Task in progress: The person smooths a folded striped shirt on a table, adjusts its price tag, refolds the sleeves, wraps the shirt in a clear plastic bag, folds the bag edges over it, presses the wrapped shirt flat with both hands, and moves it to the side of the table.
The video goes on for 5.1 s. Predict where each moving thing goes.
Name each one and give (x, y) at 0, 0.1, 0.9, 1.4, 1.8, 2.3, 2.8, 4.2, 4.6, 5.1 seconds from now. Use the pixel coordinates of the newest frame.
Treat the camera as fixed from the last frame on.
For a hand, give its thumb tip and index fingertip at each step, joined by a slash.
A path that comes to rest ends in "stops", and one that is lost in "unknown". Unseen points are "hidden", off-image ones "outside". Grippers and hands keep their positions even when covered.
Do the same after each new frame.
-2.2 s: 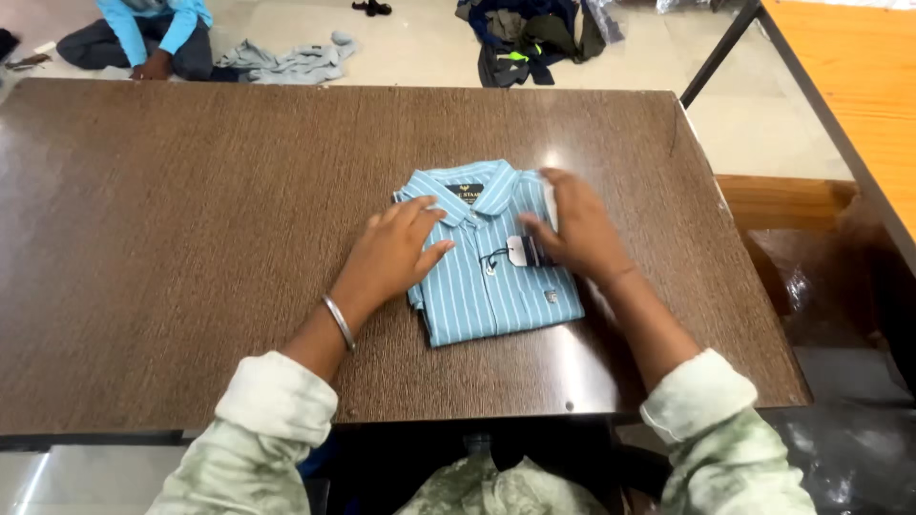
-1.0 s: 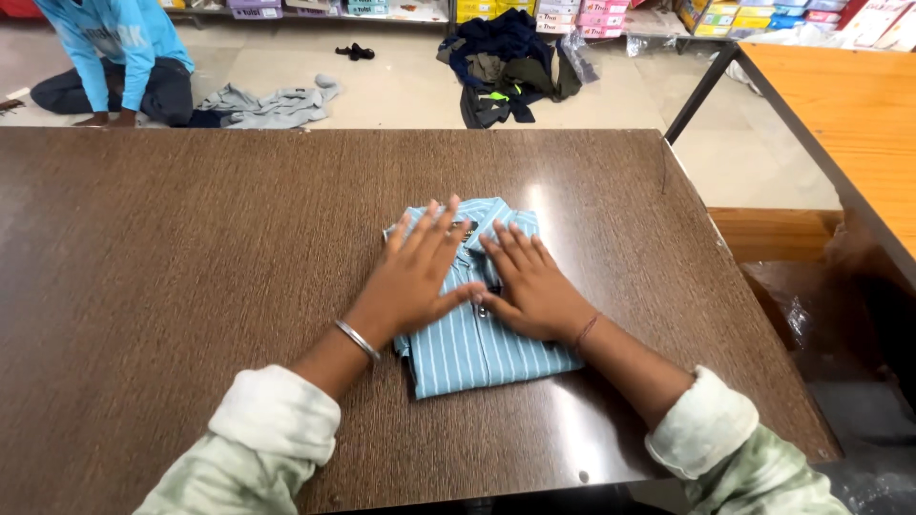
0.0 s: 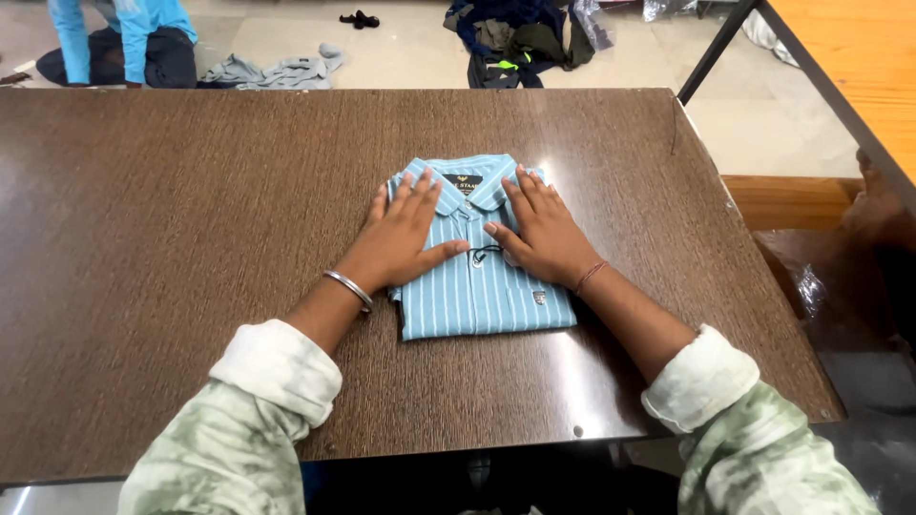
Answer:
blue and white price tag: (524, 248) (524, 248) (524, 248) (523, 250) (533, 247) (508, 243) (482, 246) (501, 245) (504, 249) (499, 253)
left hand: (464, 247)/(434, 181) (459, 246)/(423, 183) (444, 221)/(413, 173) (441, 220)/(412, 172) (441, 220)/(412, 172) (441, 222)/(412, 172) (441, 223)/(412, 173) (483, 282)/(479, 265) (476, 273)/(475, 266) (474, 272)/(470, 263)
right hand: (492, 227)/(510, 180) (493, 227)/(509, 181) (519, 239)/(524, 216) (526, 270)/(518, 231) (528, 242)/(539, 233) (502, 228)/(495, 213) (502, 269)/(475, 220) (513, 261)/(489, 225) (516, 261)/(492, 229) (515, 291)/(489, 233)

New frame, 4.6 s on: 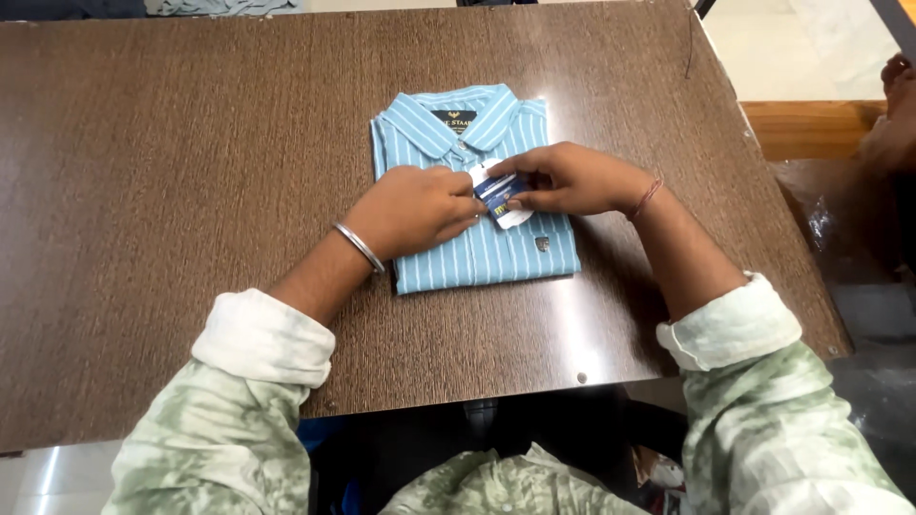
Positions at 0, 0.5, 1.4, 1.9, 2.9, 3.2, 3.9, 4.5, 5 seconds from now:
blue and white price tag: (501, 195) (497, 200) (494, 202) (492, 201) (486, 211) (487, 209) (487, 208) stops
right hand: (515, 208)/(489, 174) (514, 240)/(486, 179) (501, 242)/(490, 186) (497, 241)/(488, 187) (495, 244)/(484, 195) (492, 245)/(489, 204) (494, 241)/(490, 204) stops

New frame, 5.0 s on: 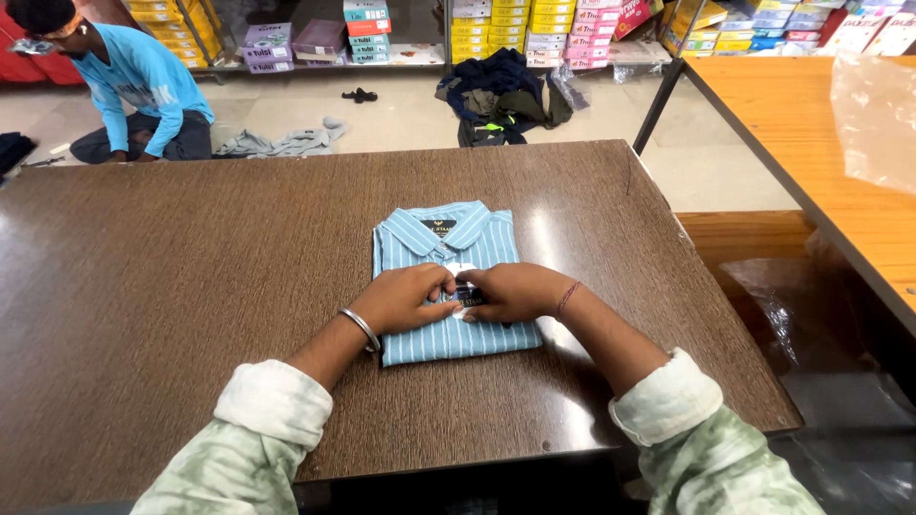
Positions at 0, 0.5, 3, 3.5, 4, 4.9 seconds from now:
right hand: (468, 319)/(467, 286) (469, 319)/(464, 279) (471, 299)/(465, 262) (465, 304)/(460, 266) (460, 315)/(458, 273) (461, 326)/(458, 279)

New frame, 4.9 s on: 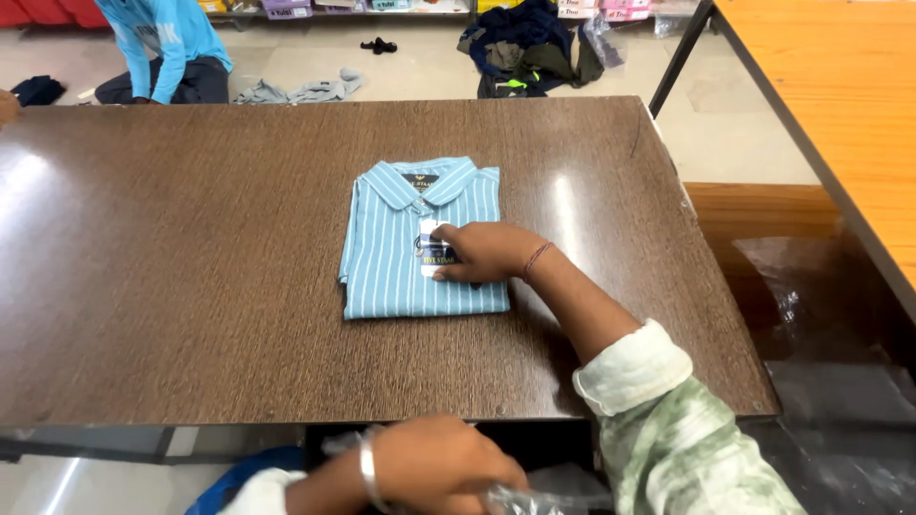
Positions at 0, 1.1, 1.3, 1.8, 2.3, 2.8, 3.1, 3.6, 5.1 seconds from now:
clear plastic bag: (530, 495) (402, 174) (415, 185) (389, 176) (357, 172) (341, 145) (374, 148) (381, 244) (389, 170)
left hand: (477, 511)/(515, 495) (366, 168)/(360, 186) (352, 167)/(344, 185) (306, 150)/(319, 160) (266, 160)/(288, 168) (241, 172)/(281, 216) (137, 150)/(223, 184) (215, 142)/(279, 147) (305, 167)/(298, 140)
right hand: (436, 278)/(440, 235) (469, 174)/(463, 169) (488, 160)/(485, 156) (496, 149)/(507, 129) (474, 160)/(442, 167) (473, 168)/(481, 128) (509, 145)/(526, 111) (474, 200)/(480, 165) (508, 148)/(505, 141)

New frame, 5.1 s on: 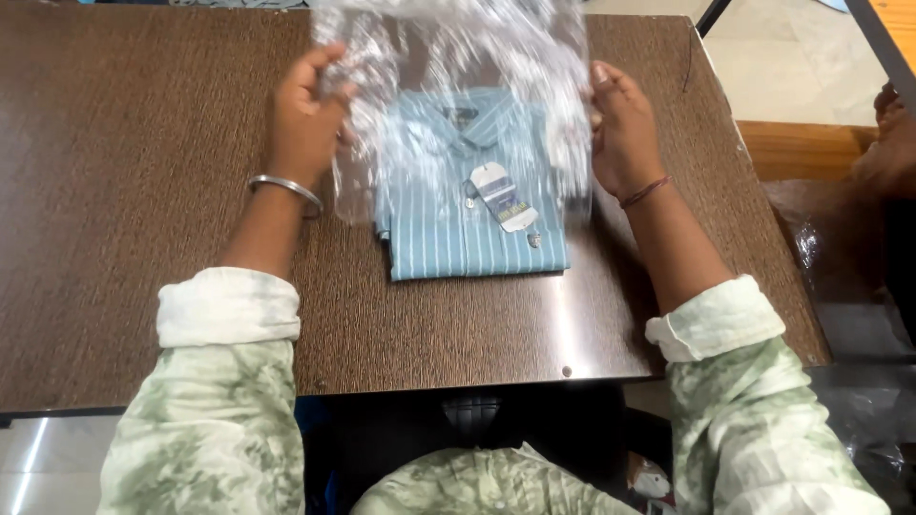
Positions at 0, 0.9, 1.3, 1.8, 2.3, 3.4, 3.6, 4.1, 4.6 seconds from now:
blue striped shirt: (469, 186) (469, 186) (469, 186) (480, 183) (488, 184) (646, 155) stops
blue and white price tag: (502, 197) (502, 197) (502, 197) (511, 191) (524, 189) (698, 153) (695, 149) (690, 149) (688, 159)
clear plastic bag: (455, 93) (366, 68) (358, 68) (375, 75) (375, 69) (422, 119) (426, 126) (432, 130) (399, 174)
left hand: (354, 86)/(341, 48) (277, 60)/(245, 30) (279, 62)/(251, 31) (302, 76)/(271, 49) (320, 105)/(286, 70) (360, 157)/(331, 114) (358, 167)/(337, 125) (367, 119)/(350, 103) (561, 177)/(549, 165)
right hand: (603, 69)/(596, 60) (537, 157)/(580, 194) (518, 182)/(563, 194) (517, 170)/(557, 149) (537, 167)/(564, 97) (691, 120)/(725, 123) (686, 117)/(716, 133) (683, 113)/(709, 136) (690, 107)/(708, 115)

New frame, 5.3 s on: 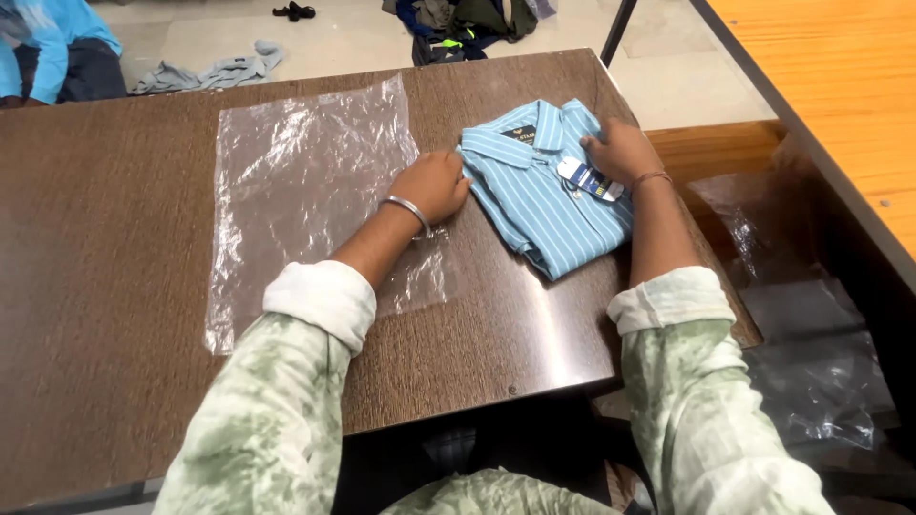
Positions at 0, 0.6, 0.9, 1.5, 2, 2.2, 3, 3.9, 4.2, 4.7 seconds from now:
blue striped shirt: (550, 186) (538, 177) (540, 177) (541, 176) (542, 171) (540, 169) (524, 164) (522, 165) (526, 164) (522, 172)
blue and white price tag: (590, 179) (575, 174) (580, 175) (578, 175) (575, 172) (572, 171) (544, 175) (542, 197) (550, 196) hidden
left hand: (469, 182)/(456, 170) (501, 176)/(470, 174) (503, 178)/(471, 175) (502, 178)/(481, 164) (494, 163)/(465, 109) (502, 166)/(477, 97) (508, 166)/(501, 105) (488, 175)/(509, 156) (501, 183)/(528, 165) (527, 186)/(527, 175)
right hand: (584, 140)/(602, 137) (583, 133)/(605, 136) (582, 139)/(602, 146) (577, 145)/(594, 148) (578, 138)/(602, 135) (574, 124)/(599, 131) (531, 152)/(564, 107) (516, 131)/(535, 117) (521, 126)/(541, 120) (509, 134)/(523, 145)

